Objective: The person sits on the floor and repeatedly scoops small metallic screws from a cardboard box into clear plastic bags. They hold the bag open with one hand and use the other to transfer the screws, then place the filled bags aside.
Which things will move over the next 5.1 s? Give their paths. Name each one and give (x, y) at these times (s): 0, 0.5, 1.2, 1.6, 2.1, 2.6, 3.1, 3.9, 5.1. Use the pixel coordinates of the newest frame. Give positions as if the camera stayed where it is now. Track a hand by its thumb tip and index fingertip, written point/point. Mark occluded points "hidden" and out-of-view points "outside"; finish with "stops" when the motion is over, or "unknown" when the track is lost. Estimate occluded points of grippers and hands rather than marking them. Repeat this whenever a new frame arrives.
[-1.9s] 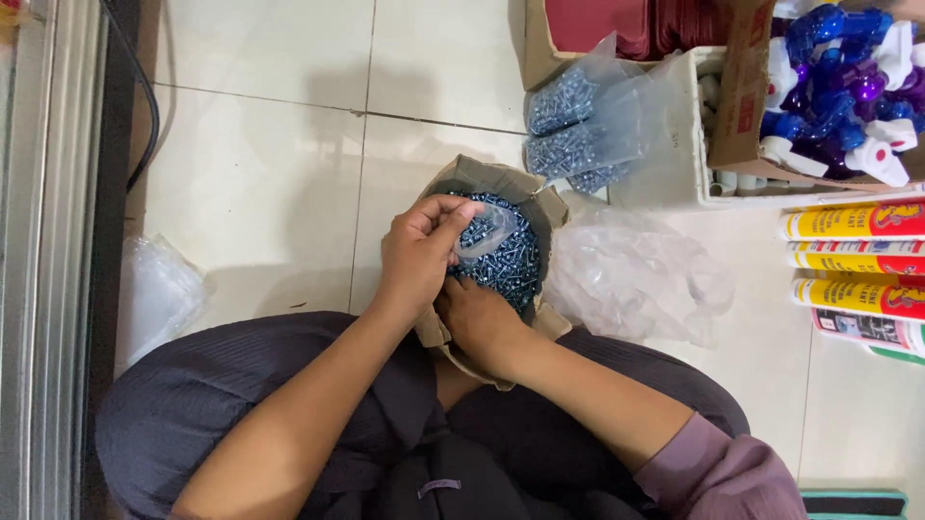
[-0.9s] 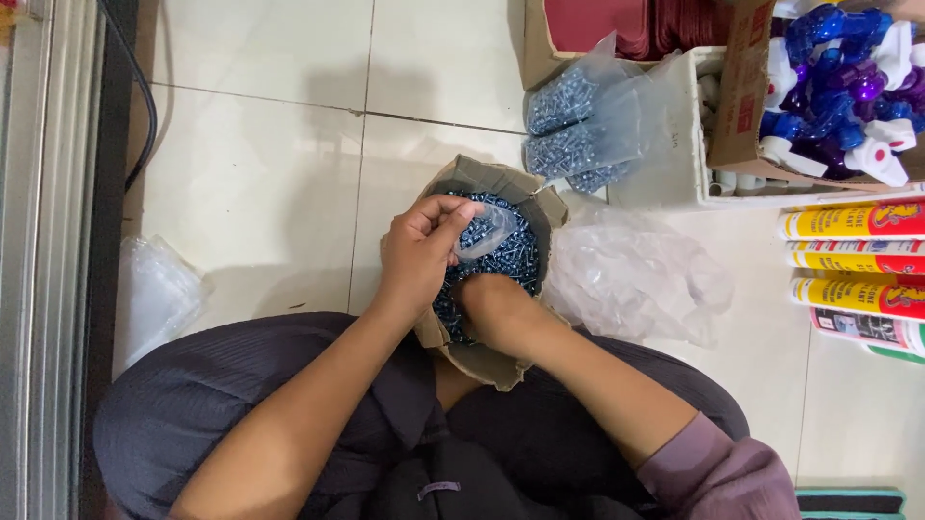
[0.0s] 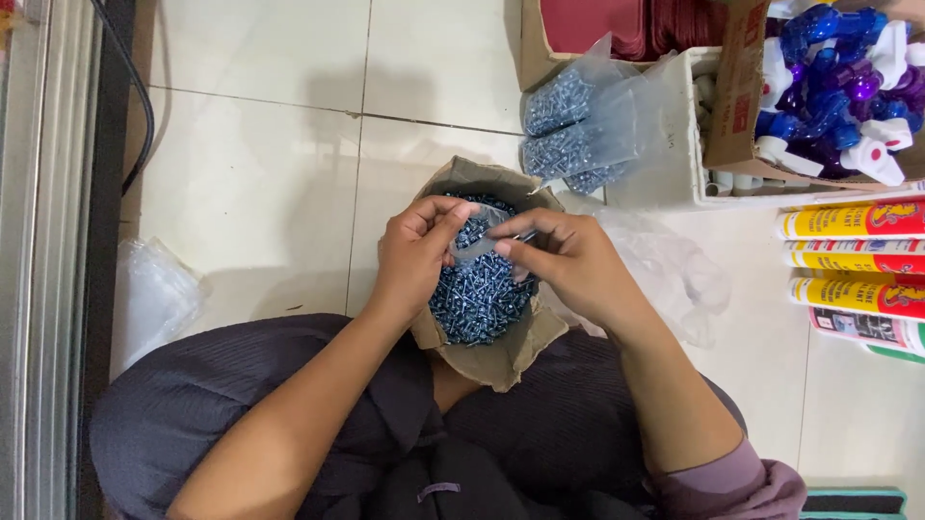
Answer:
right hand: (499, 250)/(495, 233) (528, 213)/(511, 188) (480, 330)/(483, 308) (477, 314)/(472, 309) (472, 308)/(470, 311) (464, 310)/(454, 297) (499, 291)/(489, 267) (468, 317)/(458, 314) (461, 327)/(455, 312)

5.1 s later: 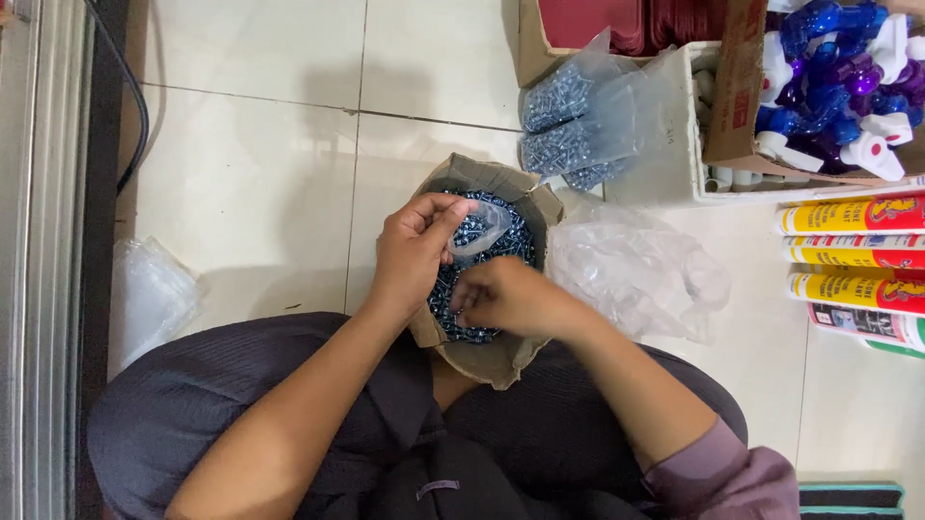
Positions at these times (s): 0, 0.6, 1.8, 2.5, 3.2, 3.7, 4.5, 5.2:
handful of metal screws: hidden hidden hidden hidden hidden (465, 318) (517, 217) (514, 223)
left hand: (461, 203)/(469, 203) (469, 203)/(474, 205) (462, 205)/(470, 204) (463, 202)/(473, 202) (462, 205)/(471, 202) (466, 204)/(474, 203) (480, 219)/(475, 204) (463, 223)/(474, 200)
right hand: (460, 324)/(455, 310) (504, 225)/(507, 204) (441, 303)/(431, 299) (446, 320)/(449, 315) (457, 336)/(462, 326) (469, 323)/(446, 318) (517, 214)/(504, 202) (508, 223)/(490, 212)

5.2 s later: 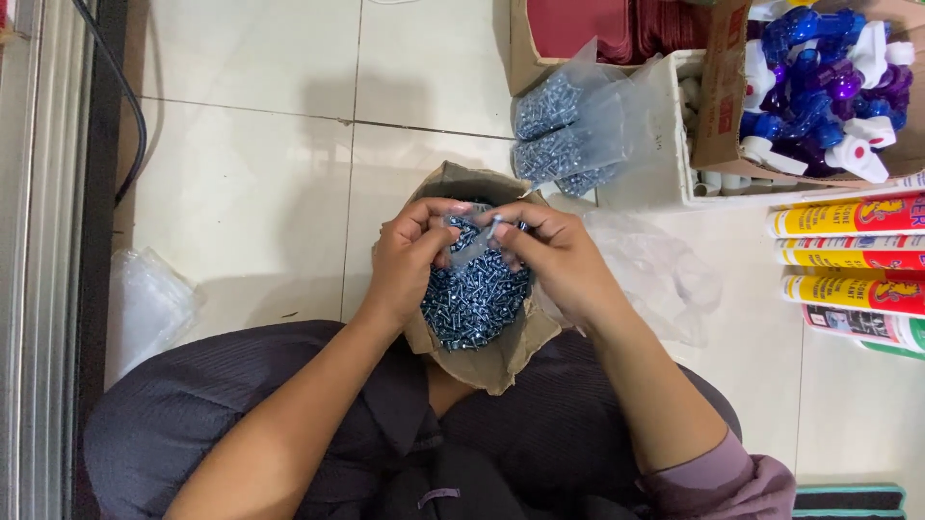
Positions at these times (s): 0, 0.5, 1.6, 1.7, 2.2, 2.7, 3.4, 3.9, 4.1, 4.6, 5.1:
clear plastic bag of screws: (471, 237) (471, 232) (473, 231) (472, 231) (471, 234) (473, 235) (476, 234) (478, 252) (467, 249) (467, 257) (467, 240)
handful of metal screws: (503, 228) (507, 223) (530, 209) (525, 212) (513, 213) hidden hidden hidden hidden hidden hidden
left hand: (454, 229)/(464, 207) (453, 227)/(465, 206) (451, 227)/(466, 205) (451, 226)/(465, 205) (451, 227)/(464, 206) (452, 227)/(467, 204) (452, 227)/(467, 206) (477, 281)/(483, 270) (438, 226)/(438, 220) (446, 223)/(444, 223) (434, 211)/(436, 211)
right hand: (496, 228)/(480, 218) (514, 230)/(496, 205) (526, 221)/(511, 191) (529, 228)/(509, 190) (499, 230)/(494, 184) (503, 215)/(496, 181) (500, 217)/(477, 181) (495, 280)/(480, 258) (529, 230)/(523, 214) (485, 284)/(489, 265) (495, 252)/(494, 246)

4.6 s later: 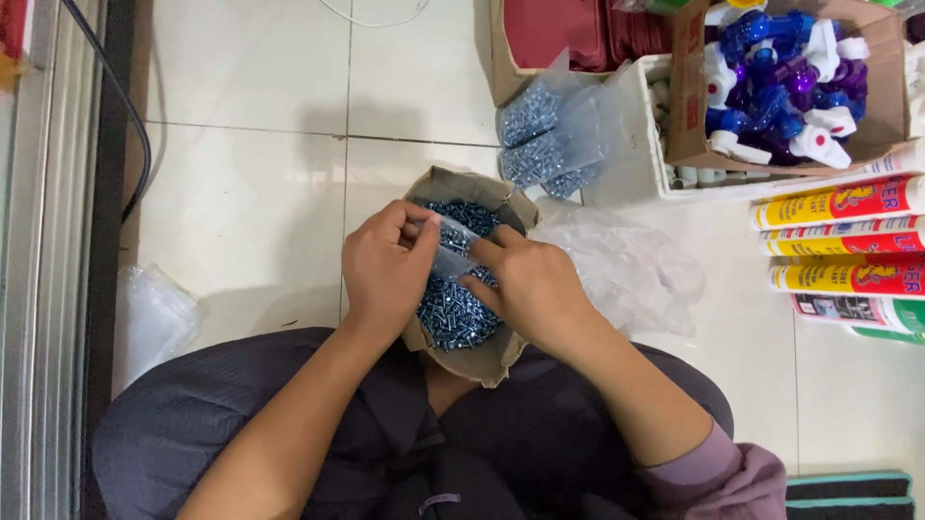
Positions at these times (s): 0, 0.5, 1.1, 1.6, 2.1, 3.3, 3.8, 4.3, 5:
clear plastic bag of screws: (452, 248) (451, 233) (485, 238) (519, 85) (501, 108) (514, 113) stops
empty clear plastic bag: hidden hidden hidden hidden hidden hidden (598, 281) (513, 229) (481, 220)
left hand: (434, 223)/(432, 223) (422, 212)/(424, 212) (366, 179)/(374, 175) (372, 193)/(375, 185) (376, 192)/(377, 185) (408, 213)/(391, 201) (391, 208)/(374, 197) (405, 222)/(469, 216) (397, 196)/(389, 199)
right hand: (475, 280)/(477, 262) (481, 247)/(480, 242) (516, 217)/(521, 231) (567, 31)/(561, 56) (544, 85)/(543, 94) (584, 273)/(600, 248) (653, 272)/(661, 242) (587, 274)/(586, 262) (571, 225)/(548, 198)

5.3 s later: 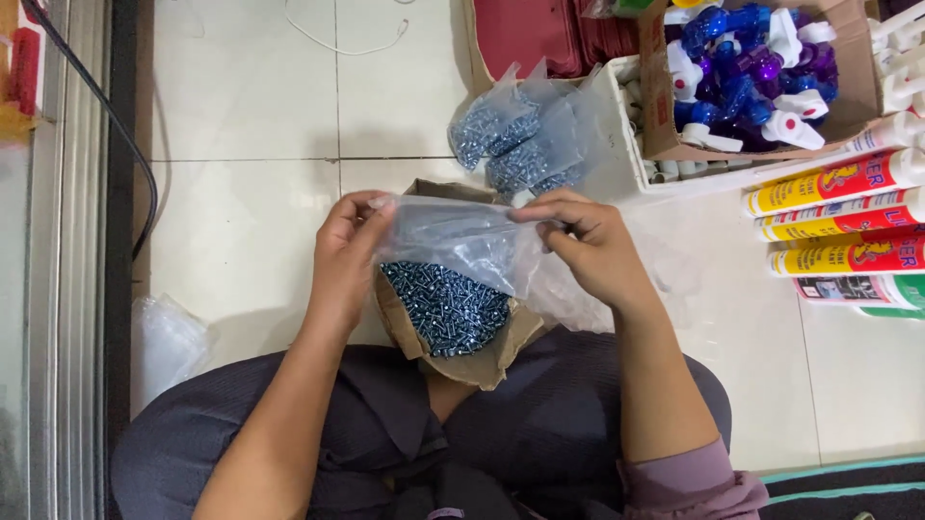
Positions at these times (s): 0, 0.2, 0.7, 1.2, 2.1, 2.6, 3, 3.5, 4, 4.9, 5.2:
empty clear plastic bag: (460, 243) (449, 192) (470, 193) (453, 223) (493, 210) (540, 203) (450, 263) (441, 264) (465, 240) (432, 249) (439, 244)
left hand: (388, 205)/(388, 198) (366, 200)/(366, 201) (391, 203)/(393, 207) (372, 201)/(361, 204) (404, 215)/(397, 210) (392, 217)/(379, 201) (453, 262)/(450, 241) (443, 246)/(427, 229) (431, 237)/(439, 236) (418, 246)/(416, 246) (425, 257)/(430, 246)
right hand: (541, 233)/(517, 212) (521, 199)/(527, 175) (513, 197)/(520, 193) (496, 212)/(499, 209) (567, 177)/(562, 184) (616, 165)/(614, 176) (436, 282)/(435, 264) (441, 268)/(441, 261) (487, 227)/(476, 206) (434, 280)/(435, 258) (447, 272)/(457, 249)

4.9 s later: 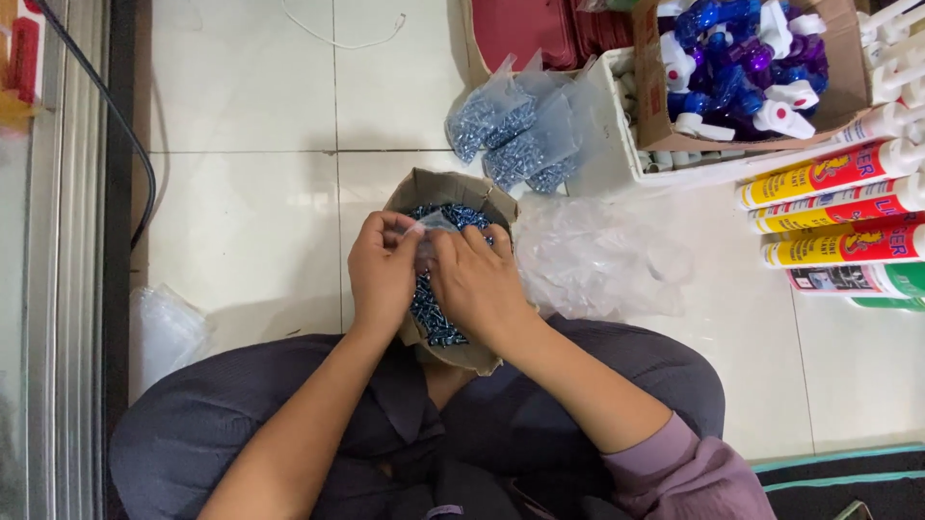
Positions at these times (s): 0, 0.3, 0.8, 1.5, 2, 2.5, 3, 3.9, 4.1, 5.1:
empty clear plastic bag: (432, 235) (439, 230) (423, 228) (422, 247) (415, 238) (420, 240) (419, 239) (430, 237) (440, 238) (452, 247)
left hand: (418, 231)/(416, 231) (425, 242)/(430, 230) (399, 228)/(407, 195) (422, 256)/(415, 224) (405, 250)/(397, 204) (398, 226)/(406, 215) (396, 218)/(400, 213) (403, 220)/(403, 217) (415, 226)/(415, 222) (430, 237)/(429, 229)
right hand: (434, 264)/(435, 243) (447, 256)/(457, 234) (449, 297)/(447, 266) (445, 281)/(440, 277) (448, 284)/(444, 283) (443, 298)/(445, 291) (455, 311)/(450, 299) (468, 231)/(468, 230) (465, 222)/(471, 216) (499, 214)/(480, 204)

